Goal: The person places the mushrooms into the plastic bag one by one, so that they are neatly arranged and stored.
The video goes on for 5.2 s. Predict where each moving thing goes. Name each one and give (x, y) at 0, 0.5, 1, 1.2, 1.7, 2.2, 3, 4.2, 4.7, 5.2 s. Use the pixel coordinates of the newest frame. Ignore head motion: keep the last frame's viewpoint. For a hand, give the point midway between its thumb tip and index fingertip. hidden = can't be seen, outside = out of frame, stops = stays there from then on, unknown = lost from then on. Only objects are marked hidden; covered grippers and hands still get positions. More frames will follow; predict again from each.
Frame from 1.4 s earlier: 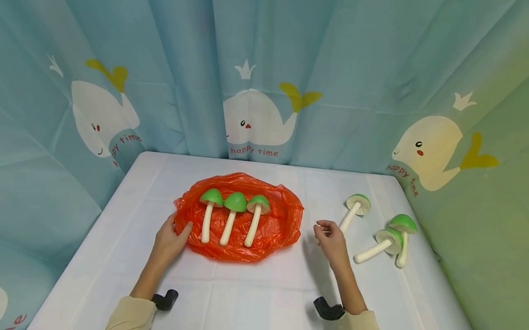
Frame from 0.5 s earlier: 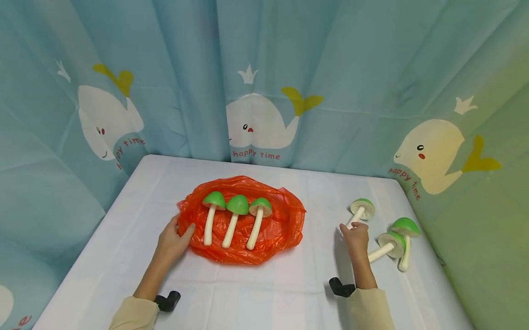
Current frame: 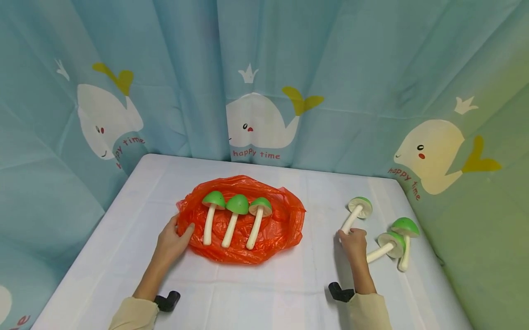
small green-capped mushroom: (356, 213) (358, 213) (360, 215) (353, 212) (342, 201) (331, 197) (291, 203) (281, 211) (281, 216) (279, 220)
right hand: (348, 233) (347, 232) (350, 223) (349, 223) (344, 219) (333, 220) (296, 230) (274, 233) (273, 237) (268, 248)

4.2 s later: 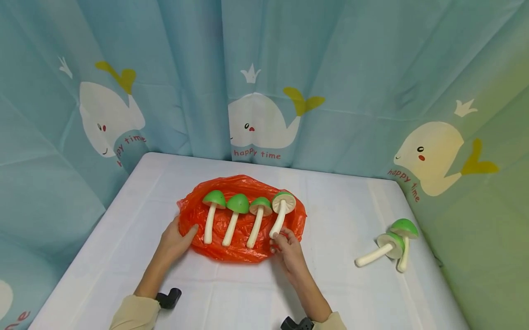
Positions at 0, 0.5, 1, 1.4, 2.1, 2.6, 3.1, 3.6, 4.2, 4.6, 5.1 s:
small green-capped mushroom: (282, 211) (281, 216) (280, 220) stops
right hand: (274, 232) (273, 237) (269, 248) (268, 250) (306, 245) (364, 245) unknown

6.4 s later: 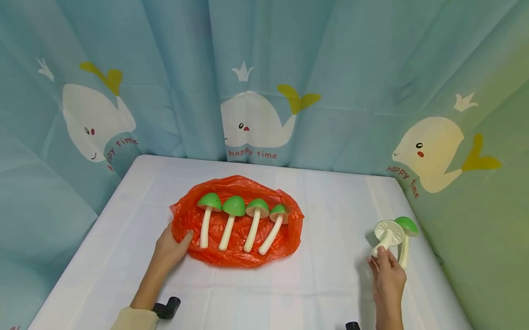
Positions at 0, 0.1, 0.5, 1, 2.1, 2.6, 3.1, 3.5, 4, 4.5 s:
green-capped mushroom: (387, 238) (396, 235) (383, 229) (357, 210) (290, 207) (245, 216) (217, 222) (210, 223) (198, 232) (198, 238)
right hand: (385, 247) (391, 246) (384, 241) (366, 236) (299, 232) (262, 238) (236, 238) (225, 237) (217, 245) (217, 255)

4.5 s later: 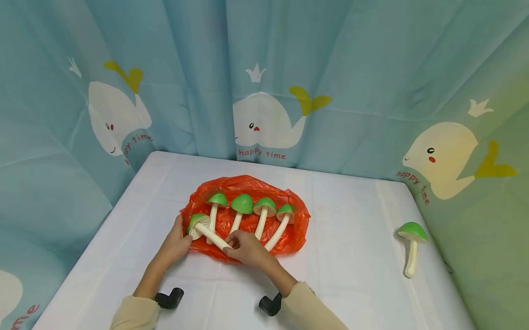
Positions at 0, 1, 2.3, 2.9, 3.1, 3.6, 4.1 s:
right hand: (224, 250) (228, 251) (227, 258) (238, 247) (257, 234) (325, 230) (398, 241)

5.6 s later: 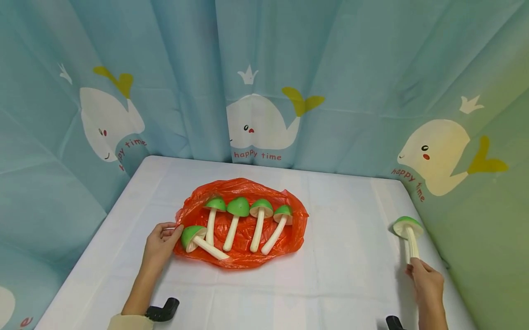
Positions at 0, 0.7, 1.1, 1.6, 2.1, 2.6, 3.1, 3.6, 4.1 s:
large green-capped mushroom: (411, 236) (405, 220) (378, 210) (345, 209) (301, 203) (256, 212) (233, 217) (228, 231) (227, 235)
right hand: (413, 260) (396, 242) (365, 236) (338, 236) (303, 236) (265, 246) (248, 245) (245, 258) (244, 264)

